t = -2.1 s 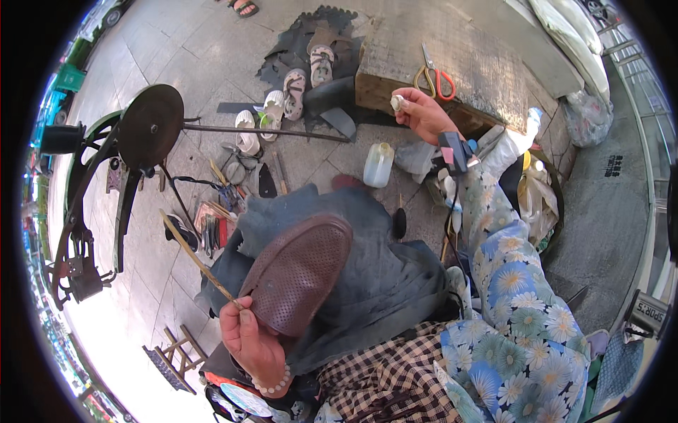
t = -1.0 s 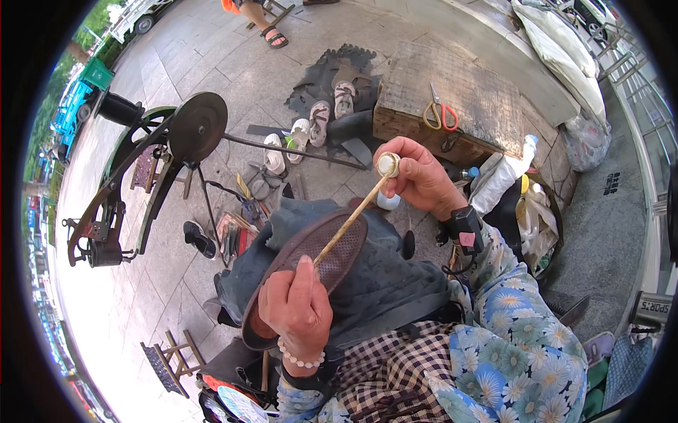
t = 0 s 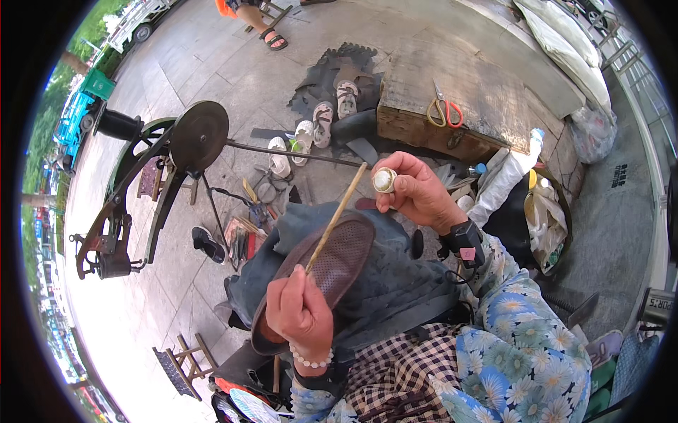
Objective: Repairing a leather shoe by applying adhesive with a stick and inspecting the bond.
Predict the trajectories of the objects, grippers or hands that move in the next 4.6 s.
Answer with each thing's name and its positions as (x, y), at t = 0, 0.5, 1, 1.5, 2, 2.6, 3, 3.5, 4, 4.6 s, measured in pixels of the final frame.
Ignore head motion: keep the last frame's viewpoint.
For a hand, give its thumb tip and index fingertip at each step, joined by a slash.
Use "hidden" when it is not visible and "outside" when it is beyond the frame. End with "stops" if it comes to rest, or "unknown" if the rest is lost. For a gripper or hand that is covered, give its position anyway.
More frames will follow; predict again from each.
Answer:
thin wooden glue stick: (336, 218) (241, 238) (244, 246) (244, 237) (265, 232) (247, 297) (252, 297) (249, 256) (244, 255) (237, 273)
small white bottle cap: (383, 180) (415, 110) (483, 121) (490, 129) stops
translucent plastic glue bottle: (394, 195) (394, 195) (394, 195) (394, 195) (394, 183) (313, 205) (299, 220) (289, 209) (288, 205) (302, 199)
left hand: (307, 278)/(304, 268) (270, 290)/(274, 281) (269, 287)/(274, 276) (274, 286)/(279, 275) (280, 294)/(276, 281) (230, 347)/(222, 338) (237, 335)/(230, 327) (232, 267)/(230, 265) (225, 271)/(227, 268) (212, 313)/(212, 309)
right hand: (395, 179)/(384, 169) (414, 114)/(417, 110) (481, 125)/(484, 124) (418, 174)/(426, 178) (401, 175)/(404, 170) (327, 199)/(312, 201) (306, 215)/(293, 216) (276, 210)/(259, 203) (280, 202)/(268, 195) (305, 198)/(293, 191)

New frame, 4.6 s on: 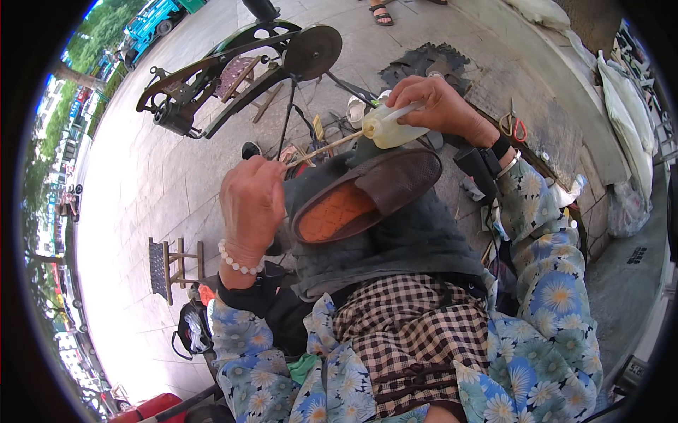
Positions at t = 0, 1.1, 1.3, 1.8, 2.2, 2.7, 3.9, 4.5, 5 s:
thin wooden glue stick: (325, 149) (341, 144) (343, 146) (354, 129) (378, 119) (386, 120) (257, 114) stops
small white bottle cap: (545, 154) (545, 154) (545, 154) (545, 154) (545, 154) (545, 154) (545, 154) (547, 159) (471, 131)
translucent plastic glue bottle: (395, 127) (407, 124) (409, 123) (420, 119) (434, 116) (436, 116) (451, 153) stops
left hand: (277, 177)/(281, 171) (289, 174)/(294, 169) (294, 175)/(298, 169) (317, 172)/(316, 165) (342, 157)/(342, 157) (355, 158)/(355, 157) (269, 161)/(284, 163) stops

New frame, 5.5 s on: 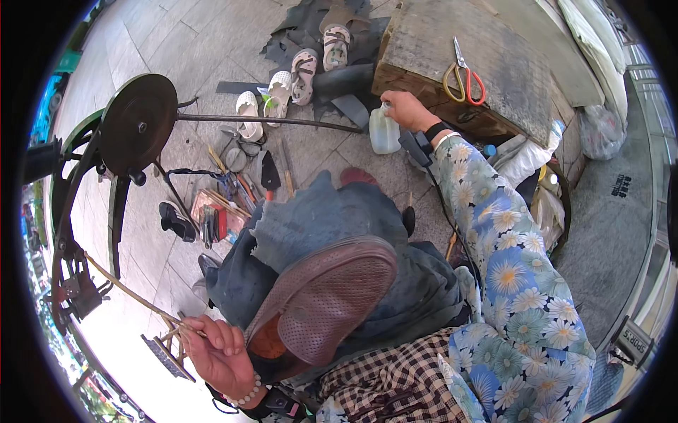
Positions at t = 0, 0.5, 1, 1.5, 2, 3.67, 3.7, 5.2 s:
thin wooden glue stick: (131, 294) (131, 299) (123, 323) (210, 291) (213, 328) (214, 327) (217, 324) (271, 344)
brown perforated leather shoe: (318, 305) (318, 305) (318, 305) (297, 311) (314, 302) (318, 315) (316, 317) (322, 297)
left hand: (183, 331)/(198, 326) (186, 336)/(200, 329) (175, 351)/(186, 341) (235, 334)/(243, 326) (253, 361)/(262, 352) (250, 359)/(257, 352) (251, 357)/(258, 350) (260, 378)/(258, 372)
right hand: (388, 111)/(381, 100) (393, 115)/(381, 104) (391, 102)/(389, 75) (306, 314)/(268, 290) (320, 304)/(293, 310) (325, 339)/(307, 335) (322, 340)/(304, 337) (304, 327)/(294, 327)

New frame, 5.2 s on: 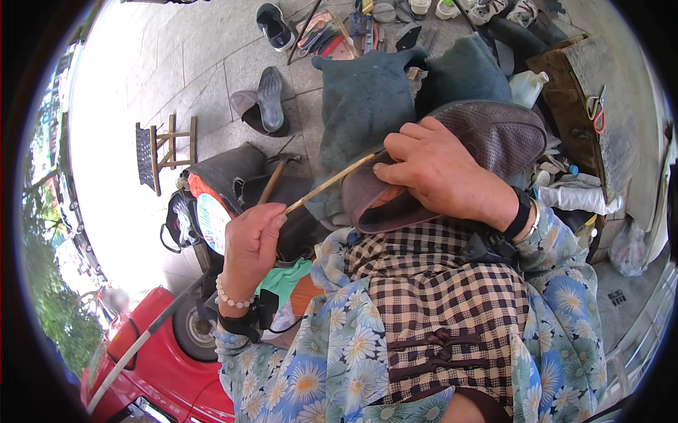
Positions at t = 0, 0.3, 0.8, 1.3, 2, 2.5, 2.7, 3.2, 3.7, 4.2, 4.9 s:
thin wooden glue stick: (331, 182) (330, 180) (325, 177) (321, 169) (316, 181) (310, 181) (315, 177) (319, 175) (327, 176) (332, 169) (335, 170)
left hand: (279, 218)/(280, 209) (280, 212)/(282, 208) (276, 210)/(274, 200) (270, 194)/(266, 188) (267, 212)/(264, 213) (256, 210)/(255, 208) (260, 204)/(258, 200) (267, 206)/(267, 198) (275, 215)/(277, 203) (280, 208)/(291, 179) (277, 210)/(287, 187)

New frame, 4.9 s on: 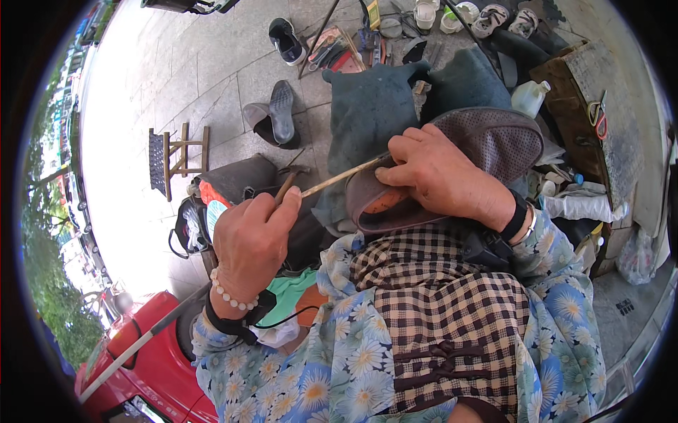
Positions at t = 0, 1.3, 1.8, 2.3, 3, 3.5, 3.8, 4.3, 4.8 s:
thin wooden glue stick: (341, 177) (326, 178) (329, 184) (328, 193) (328, 208) (336, 205) (335, 216) (319, 200) (327, 203)
brown perforated leather shoe: (444, 168) (444, 169) (444, 169) (432, 176) (433, 176) (439, 172) (441, 177) stops
left hand: (284, 214)/(295, 192) (266, 221)/(281, 190) (275, 221)/(285, 195) (285, 234)/(292, 208) (292, 258)/(295, 233) (299, 260)/(303, 232) (299, 267)/(306, 243) (276, 248)/(281, 227) (275, 241)/(284, 222)
right hand: (406, 185)/(387, 178) (408, 185)/(399, 184) (411, 187)/(399, 184) (401, 201)/(368, 186) (403, 200)/(372, 193) (406, 199)/(367, 192) (406, 204)/(371, 198) (404, 207)/(377, 198) (404, 209)/(380, 198)

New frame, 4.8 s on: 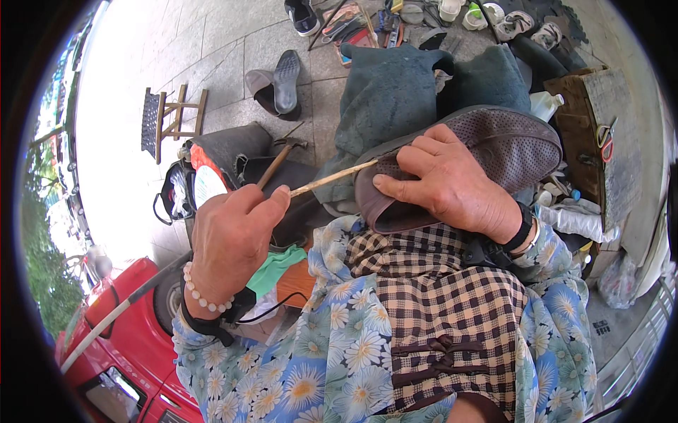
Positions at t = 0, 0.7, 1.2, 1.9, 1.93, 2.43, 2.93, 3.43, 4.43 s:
thin wooden glue stick: (333, 178) (334, 174) (342, 169) (328, 183) (328, 184) (331, 177) (334, 195) (336, 192) (339, 179)
left hand: (271, 213)/(283, 193) (274, 207)/(284, 190) (288, 202)/(297, 188) (279, 216)/(288, 207) (279, 216)/(287, 207) (280, 217)/(290, 195) (292, 250)/(300, 224) (291, 238)/(298, 214) (288, 215)/(295, 193)

